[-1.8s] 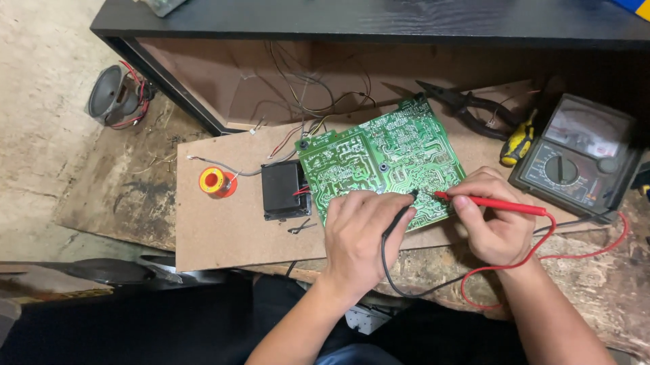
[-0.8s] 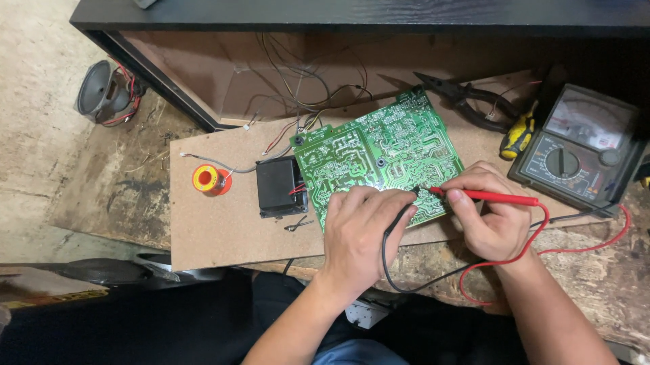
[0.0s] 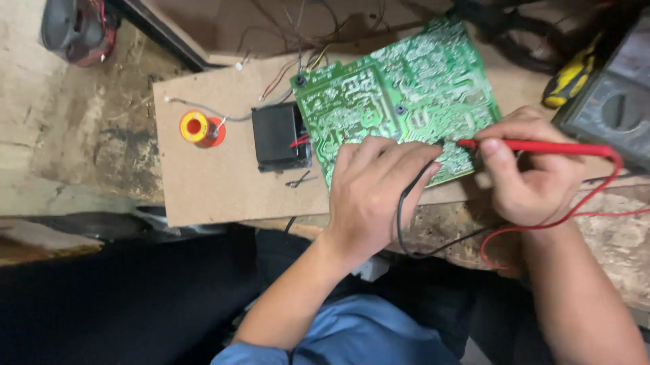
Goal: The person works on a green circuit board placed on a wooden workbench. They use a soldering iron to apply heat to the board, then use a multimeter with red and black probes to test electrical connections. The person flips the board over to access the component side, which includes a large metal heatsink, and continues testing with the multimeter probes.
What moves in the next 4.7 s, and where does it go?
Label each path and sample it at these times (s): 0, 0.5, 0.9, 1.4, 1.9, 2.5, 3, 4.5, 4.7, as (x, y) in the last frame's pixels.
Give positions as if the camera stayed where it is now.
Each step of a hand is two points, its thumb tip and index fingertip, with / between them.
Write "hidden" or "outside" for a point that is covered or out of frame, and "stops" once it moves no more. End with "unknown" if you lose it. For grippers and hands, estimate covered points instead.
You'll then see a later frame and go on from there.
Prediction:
red multimeter probe: (533, 147) (541, 147) (538, 147) (531, 146) (533, 148) (536, 143) (526, 144) (551, 153) (573, 202)
black multimeter probe: (424, 167) (425, 172) (426, 171) (425, 169) (424, 167) (423, 165) (425, 164) (418, 165) (484, 256)
left hand: (438, 163)/(438, 149) (438, 161)/(437, 148) (441, 160)/(441, 149) (440, 159)/(442, 149) (442, 158)/(442, 145) (444, 157)/(445, 144) (449, 161)/(452, 150) (451, 164)/(451, 152) (520, 275)/(525, 265)
right hand: (488, 136)/(484, 133) (490, 132)/(484, 134) (491, 133)/(485, 133) (490, 134)/(485, 133) (497, 133)/(487, 133) (504, 128)/(492, 129) (495, 129)/(485, 130) (536, 134)/(528, 126) (615, 199)/(609, 165)

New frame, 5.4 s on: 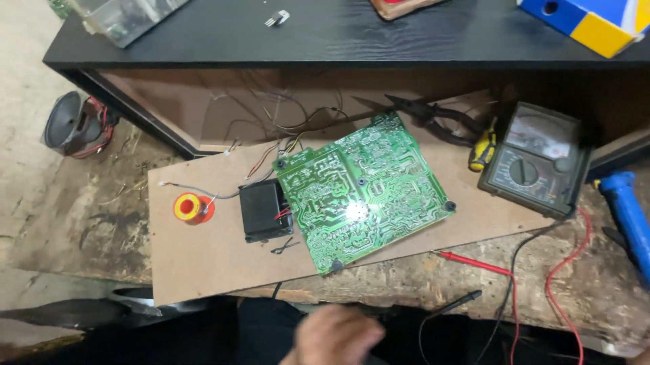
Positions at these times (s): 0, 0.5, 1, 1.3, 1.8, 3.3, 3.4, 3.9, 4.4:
orange and black utility knife: (589, 185) (492, 182) (470, 177) (466, 181) (470, 180) (458, 197) (459, 196) (460, 197) (467, 192)
left hand: (360, 336)/(365, 327) (265, 239)/(251, 225) stops

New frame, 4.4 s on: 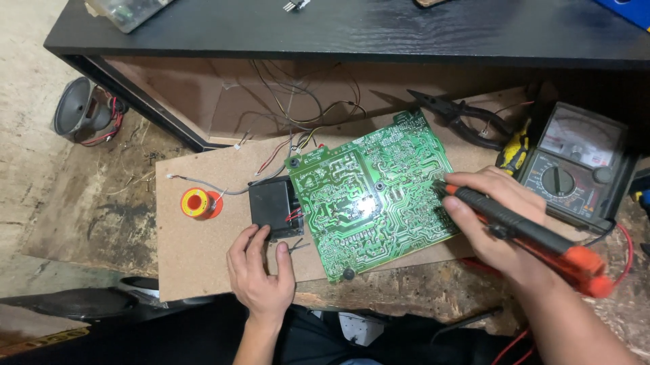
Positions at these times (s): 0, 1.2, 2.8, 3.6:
red multimeter probe: (479, 267) (479, 267) (479, 267) (517, 271)
orange and black utility knife: (520, 231) (491, 217) outside hidden
right hand: (444, 200)/(444, 182) (425, 193)/(421, 179) outside (517, 281)/(518, 265)

